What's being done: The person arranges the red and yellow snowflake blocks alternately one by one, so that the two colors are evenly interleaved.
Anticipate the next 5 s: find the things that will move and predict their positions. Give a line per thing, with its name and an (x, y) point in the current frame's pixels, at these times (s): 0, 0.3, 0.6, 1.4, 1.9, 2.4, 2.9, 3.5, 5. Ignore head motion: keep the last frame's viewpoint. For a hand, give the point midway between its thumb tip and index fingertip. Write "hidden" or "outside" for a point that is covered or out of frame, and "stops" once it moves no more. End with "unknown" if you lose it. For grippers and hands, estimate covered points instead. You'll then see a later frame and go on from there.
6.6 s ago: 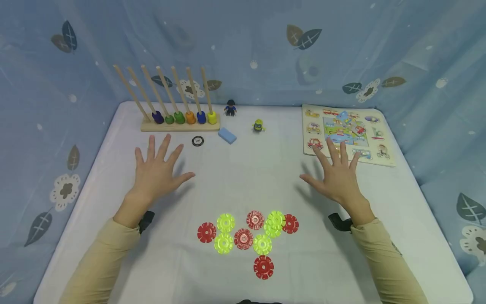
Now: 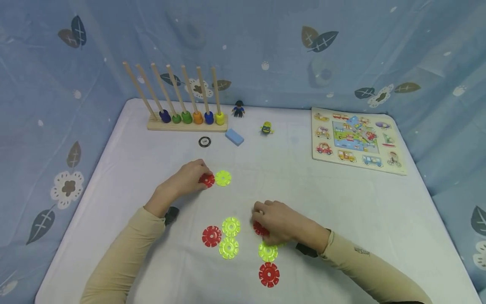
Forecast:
red snowflake block: (261, 226) (260, 226) (255, 206) (239, 181) stops
yellow snowflake block: (279, 234) (279, 234) (279, 234) (279, 234) (279, 234) (279, 234) (279, 236) (273, 207) (256, 181)
right hand: (260, 232) (259, 231) (254, 208) (237, 183) (256, 191) (280, 233) (277, 242) (271, 211) (279, 201)

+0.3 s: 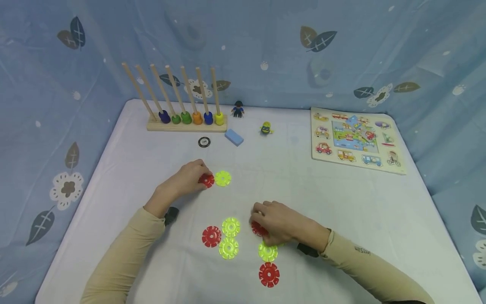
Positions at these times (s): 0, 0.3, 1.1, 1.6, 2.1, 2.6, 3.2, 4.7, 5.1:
red snowflake block: (260, 226) (255, 206) (239, 181) stops
yellow snowflake block: (279, 234) (279, 234) (279, 234) (279, 234) (279, 234) (279, 236) (273, 207) (255, 181) (255, 181)
right hand: (259, 231) (253, 208) (236, 183) (255, 192) (280, 233) (277, 242) (270, 211) (279, 201) (296, 239)

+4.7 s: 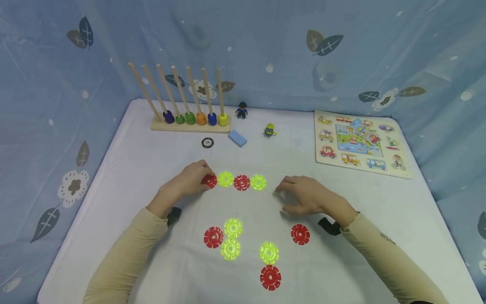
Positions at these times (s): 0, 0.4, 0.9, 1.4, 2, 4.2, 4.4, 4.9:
red snowflake block: (300, 234) (300, 235) (298, 236) (290, 210) (275, 185) stops
yellow snowflake block: (269, 253) (269, 253) (269, 253) (269, 253) (269, 253) (273, 248) (279, 227) (293, 189)
right hand: (281, 203) (298, 242) (298, 241) (290, 214) (274, 188) (270, 254) (278, 234) (292, 194)

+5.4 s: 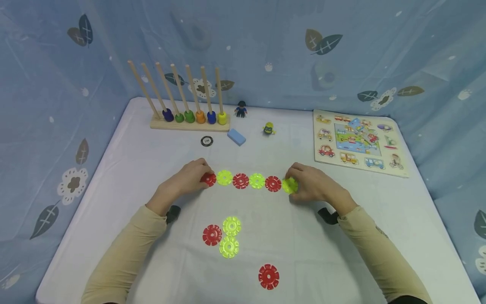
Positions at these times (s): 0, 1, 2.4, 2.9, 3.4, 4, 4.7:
red snowflake block: (269, 276) (268, 280) (307, 188) stops
right hand: (290, 190) (264, 289) (306, 194) (304, 192) (289, 196) (250, 224) (231, 235)

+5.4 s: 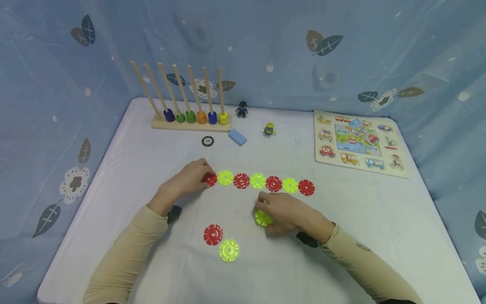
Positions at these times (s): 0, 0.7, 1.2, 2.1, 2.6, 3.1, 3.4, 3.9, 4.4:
yellow snowflake block: (264, 217) (323, 189) stops
red snowflake block: (213, 235) (213, 235) (213, 235) (213, 235) (212, 237) (228, 224) (267, 210) (339, 192) (340, 190)
right hand: (262, 222) (322, 194) (322, 192) (227, 235) (211, 244) (228, 229) (266, 217) (335, 196) (339, 195)

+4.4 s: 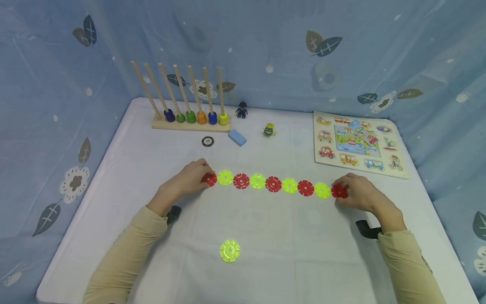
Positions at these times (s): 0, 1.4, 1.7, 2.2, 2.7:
yellow snowflake block: (230, 251) hidden (233, 249) (307, 205) (358, 192)
right hand: (338, 195) (224, 264) (231, 257) (303, 211) (354, 194)

